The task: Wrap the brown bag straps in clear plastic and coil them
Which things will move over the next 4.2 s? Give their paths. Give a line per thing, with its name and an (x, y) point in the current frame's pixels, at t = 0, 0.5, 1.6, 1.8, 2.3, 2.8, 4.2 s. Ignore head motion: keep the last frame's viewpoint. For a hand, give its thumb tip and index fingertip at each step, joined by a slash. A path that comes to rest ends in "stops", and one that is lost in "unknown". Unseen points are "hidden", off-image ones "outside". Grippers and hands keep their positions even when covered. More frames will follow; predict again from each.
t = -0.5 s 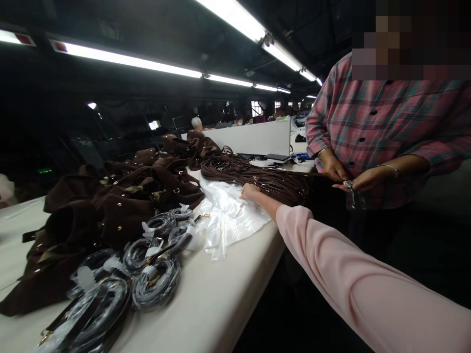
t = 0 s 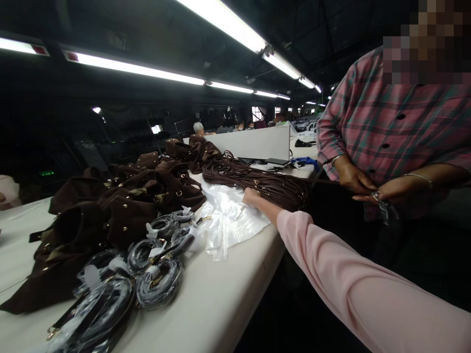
white plastic tie strip: hidden (242, 172) outside outside outside outside outside
right hand: (242, 196)/(246, 194) (244, 189)/(243, 186) outside outside outside outside outside

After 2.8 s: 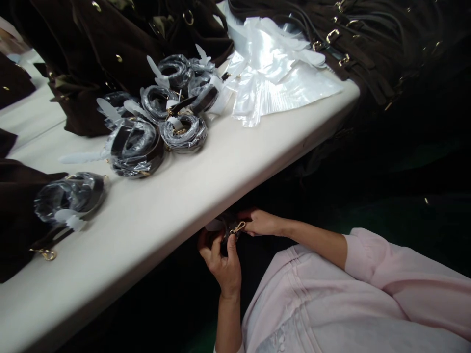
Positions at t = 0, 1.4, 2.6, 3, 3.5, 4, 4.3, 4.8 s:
white plastic tie strip: (219, 225) (239, 227) (226, 229) (225, 228) (227, 229) (230, 234) (233, 233) (228, 235)
left hand: (230, 237)/(225, 231) (239, 230)/(240, 226) (222, 232)/(222, 230) (221, 233)/(221, 230) (227, 236)/(227, 230) (227, 235)/(224, 234) (225, 238)/(224, 237) (222, 238)/(222, 241)
right hand: (240, 230)/(239, 231) (243, 238)/(248, 234) (229, 232)/(228, 234) (227, 229)/(227, 232) (233, 228)/(231, 228) (233, 230)/(228, 232) (231, 238)/(230, 230) (227, 240)/(232, 237)

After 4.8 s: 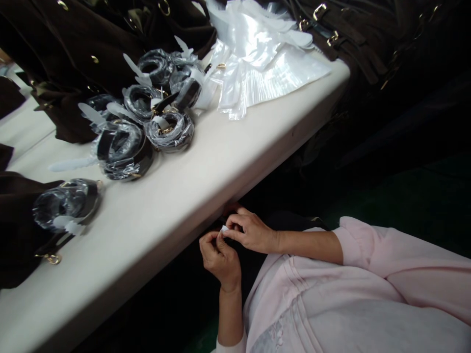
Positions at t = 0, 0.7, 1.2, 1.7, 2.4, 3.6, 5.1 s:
coiled brown strap in clear plastic: (229, 231) (231, 231) (230, 235) (229, 239) (221, 242) (250, 267) (258, 273)
white plastic tie strip: (224, 229) (228, 228) (226, 228) (226, 233) (216, 230) (250, 253) (268, 262)
left hand: (218, 233)/(219, 236) (227, 232)/(226, 231) (223, 232)/(223, 233) (217, 235)/(217, 238) (225, 239)/(212, 234) (245, 274)/(235, 250) (254, 274)/(248, 255)
right hand: (224, 234)/(229, 232) (229, 230)/(231, 232) (225, 230)/(231, 236) (228, 227)/(235, 235) (231, 223)/(234, 227) (265, 266)/(245, 247) (280, 276)/(282, 264)

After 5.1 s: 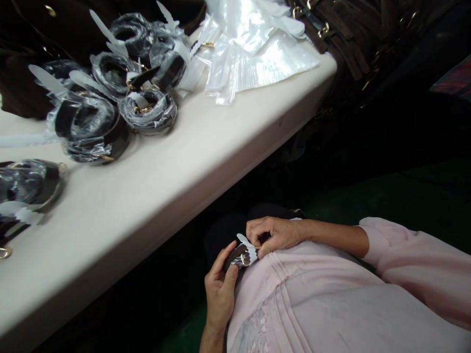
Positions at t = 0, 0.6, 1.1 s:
coiled brown strap in clear plastic: (239, 260) (240, 264) (213, 240)
white plastic tie strip: (249, 250) (253, 250) (220, 234)
left hand: (236, 262)/(232, 244) (235, 267)/(236, 258) (231, 255)/(232, 246)
right hand: (260, 262)/(263, 251) (262, 259)/(261, 250) (225, 242)/(211, 229)

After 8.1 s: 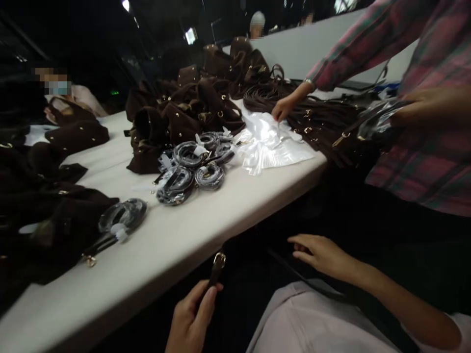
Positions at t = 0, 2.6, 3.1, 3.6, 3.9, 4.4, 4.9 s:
brown strap with gold buckle: (219, 263) hidden hidden (271, 218) (273, 266) (266, 282) (263, 274)

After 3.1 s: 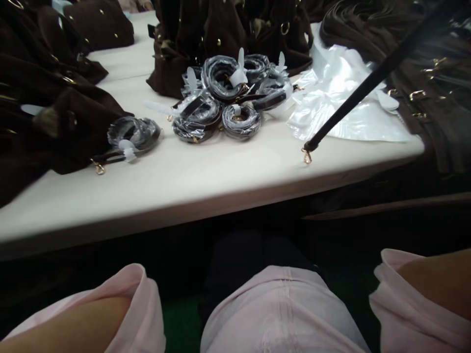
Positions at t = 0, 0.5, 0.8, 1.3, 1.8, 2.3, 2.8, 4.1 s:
brown strap with gold buckle: hidden (324, 201) (291, 253) (280, 270) (268, 249) (278, 257) (272, 248) (304, 253)

